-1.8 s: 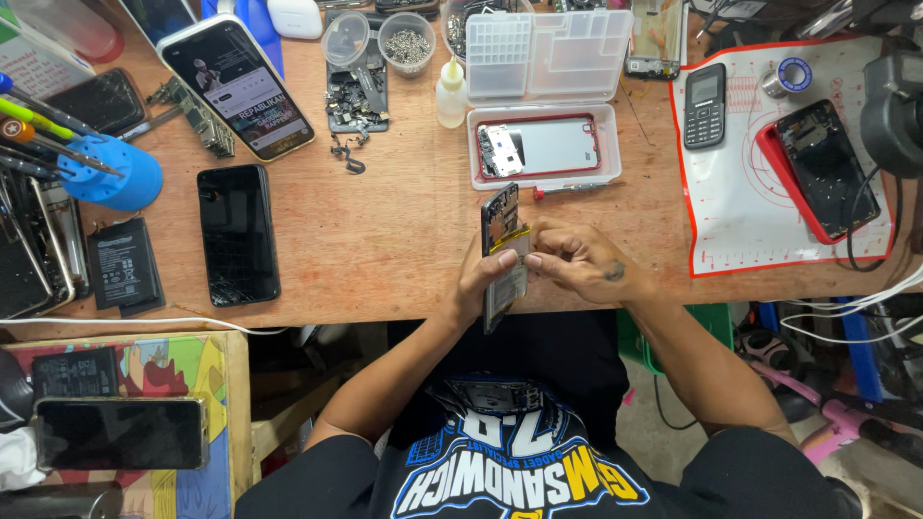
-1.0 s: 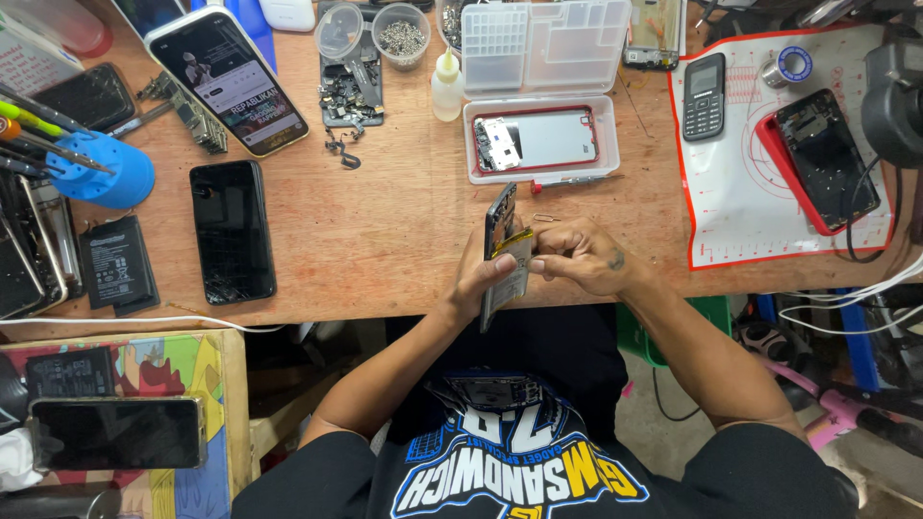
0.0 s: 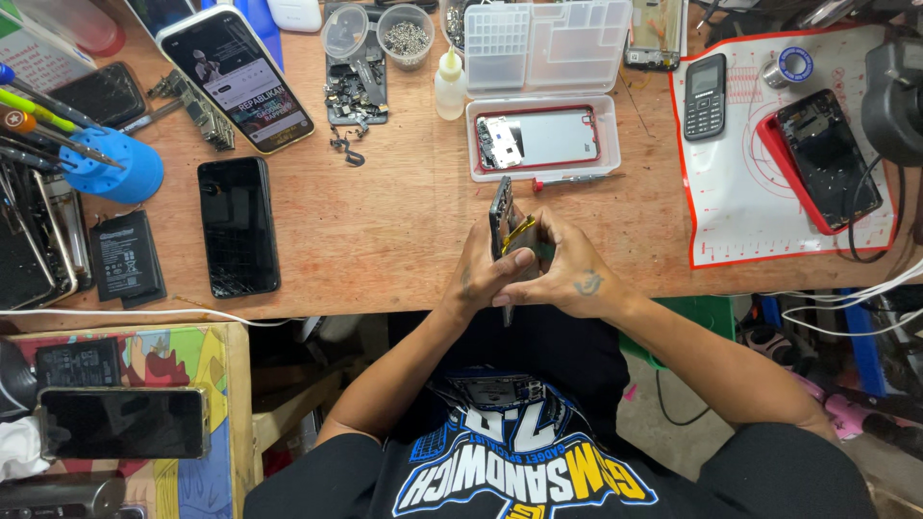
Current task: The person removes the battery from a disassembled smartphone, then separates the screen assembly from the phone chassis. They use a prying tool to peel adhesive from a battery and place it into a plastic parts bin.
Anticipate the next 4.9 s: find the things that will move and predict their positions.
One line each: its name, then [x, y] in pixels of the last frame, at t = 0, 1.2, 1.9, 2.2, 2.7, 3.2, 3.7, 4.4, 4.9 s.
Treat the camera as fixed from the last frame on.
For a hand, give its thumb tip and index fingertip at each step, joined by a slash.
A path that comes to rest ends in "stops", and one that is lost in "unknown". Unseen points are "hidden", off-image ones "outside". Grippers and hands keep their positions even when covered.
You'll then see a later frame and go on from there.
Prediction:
disassembled smartphone with cracked black screen: [502, 245] [503, 244] [501, 241] [485, 237] [471, 229] [469, 234] [471, 235] [487, 273] [463, 272]
white phone battery with yellow edges: [522, 249] [527, 253] [534, 254] [530, 254] [537, 246] [539, 247] [540, 247] [554, 220] [579, 195]
left hand: [527, 256]/[519, 236] [525, 259]/[524, 238] [521, 253]/[518, 232] [507, 248]/[496, 222] [534, 242]/[472, 219] [541, 239]/[463, 220] [542, 251]/[437, 214] [551, 275]/[477, 240] [499, 296]/[465, 242]
right hand: [502, 299]/[510, 241] [506, 298]/[506, 241] [509, 293]/[514, 262] [519, 267]/[521, 242] [522, 253]/[543, 239] [522, 251]/[543, 239] [521, 252]/[534, 244] [535, 222]/[541, 204] [556, 190]/[557, 170]

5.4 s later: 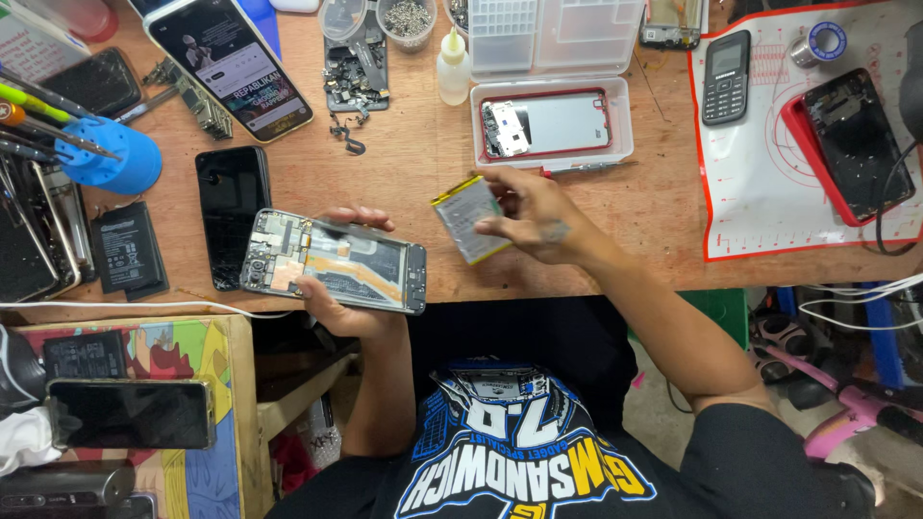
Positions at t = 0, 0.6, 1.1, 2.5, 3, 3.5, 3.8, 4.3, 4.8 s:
disassembled smartphone with cracked black screen: [335, 261] [356, 262] [370, 257] [501, 230] [503, 232] [499, 235] [497, 233] [493, 226] [506, 237]
white phone battery with yellow edges: [473, 219] [435, 202] [436, 203] [419, 204] stops
left hand: [298, 285]/[343, 216] [321, 273]/[366, 220] [331, 265]/[388, 203] [514, 219]/[519, 196] [514, 221]/[522, 194] [509, 226]/[519, 195] [504, 226]/[516, 197] [504, 223]/[513, 215] [517, 237]/[519, 216]
right hand: [476, 226]/[467, 172] [432, 231]/[445, 183] [435, 232]/[447, 190] [526, 213]/[534, 204] [530, 220]/[536, 218] [524, 226]/[528, 225] [520, 232]/[527, 233] [507, 261]/[499, 255] [531, 220]/[535, 206]

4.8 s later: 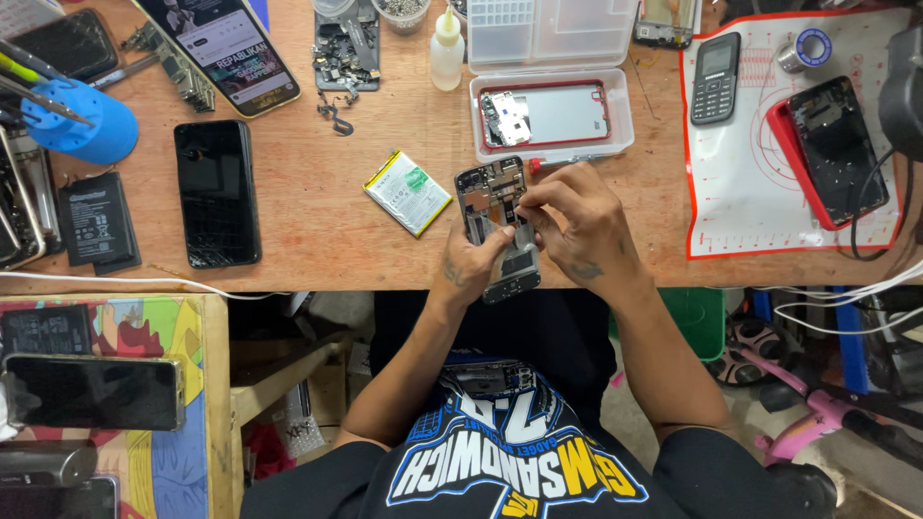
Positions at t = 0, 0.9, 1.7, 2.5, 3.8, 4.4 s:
left hand: [509, 230]/[512, 208] [520, 236]/[530, 216] [510, 239]/[524, 212] [509, 233]/[520, 215] [462, 208]/[501, 178] [470, 202]/[503, 167]
right hand: [525, 212]/[530, 199] [527, 215]/[532, 202] [524, 213]/[527, 191] [548, 229]/[541, 212] [492, 285]/[514, 209] [496, 276]/[512, 209]

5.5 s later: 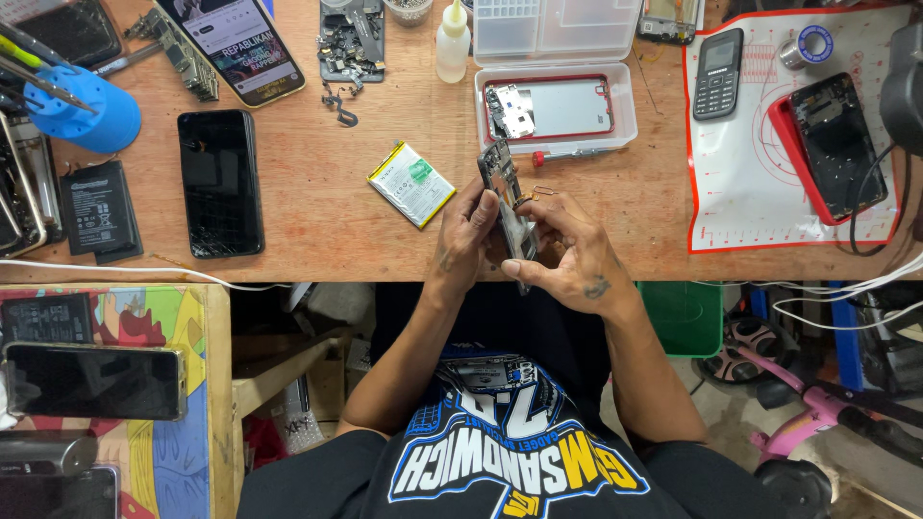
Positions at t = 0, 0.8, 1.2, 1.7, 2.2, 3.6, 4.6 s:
disassembled smartphone with cracked black screen: [508, 215] [535, 202] [538, 203] [537, 206] [582, 180] [582, 195] [570, 192]
left hand: [485, 196]/[514, 189] [546, 233]/[521, 172] [541, 231]/[522, 173] [547, 231]/[536, 176] [524, 193]/[522, 154] [547, 193]/[531, 129] [523, 175]/[517, 137]
right hand: [509, 270]/[520, 210] [550, 246]/[535, 195] [554, 236]/[530, 197] [555, 241]/[533, 198] [642, 191]/[558, 182] [635, 204]/[552, 196] [634, 204]/[546, 198]

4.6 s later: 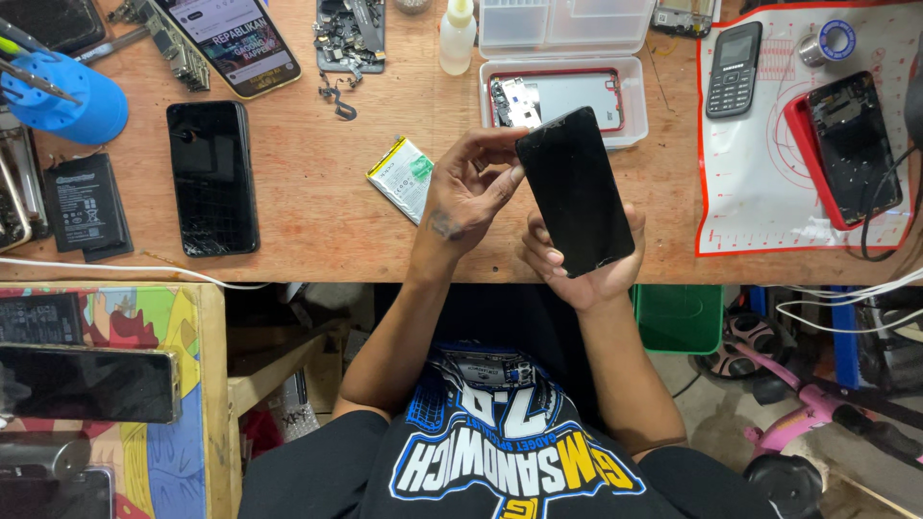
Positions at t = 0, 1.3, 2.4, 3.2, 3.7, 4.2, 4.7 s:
disassembled smartphone with cracked black screen: [575, 192] [564, 202] [558, 220] [573, 233] [578, 226] [585, 199] [577, 208]
left hand: [528, 173]/[522, 134] [496, 162]/[508, 147] [505, 144]/[496, 174] [513, 172]/[523, 194] [526, 167]/[519, 188] [525, 168]/[532, 133] [589, 209]/[524, 161]
right hand: [641, 206]/[550, 198] [626, 232]/[551, 207] [619, 256]/[549, 208] [641, 280]/[579, 211] [640, 264]/[574, 203] [641, 244]/[579, 184] [632, 250]/[575, 210]

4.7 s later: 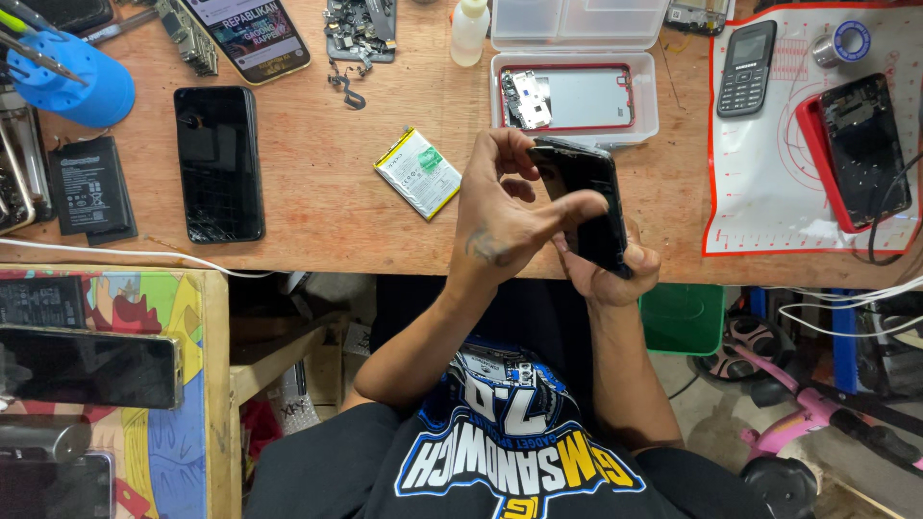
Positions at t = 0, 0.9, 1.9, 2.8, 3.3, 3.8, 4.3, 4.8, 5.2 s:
disassembled smartphone with cracked black screen: [584, 206] [566, 195] [563, 188] [558, 186] stops
left hand: [598, 207]/[532, 158] [590, 144]/[517, 145] [582, 138]/[523, 137] [602, 163]/[521, 147] [605, 162]/[527, 151] [609, 176]/[539, 154] [604, 168]/[526, 157] [609, 176]/[534, 163] [600, 170]/[541, 142]
right hand: [639, 249]/[582, 209] [620, 231]/[559, 184] [617, 221]/[557, 177] [609, 211]/[556, 172] [613, 208]/[560, 179] [614, 212]/[562, 166] [614, 212]/[563, 183] [612, 211]/[561, 173] [609, 209]/[562, 164]

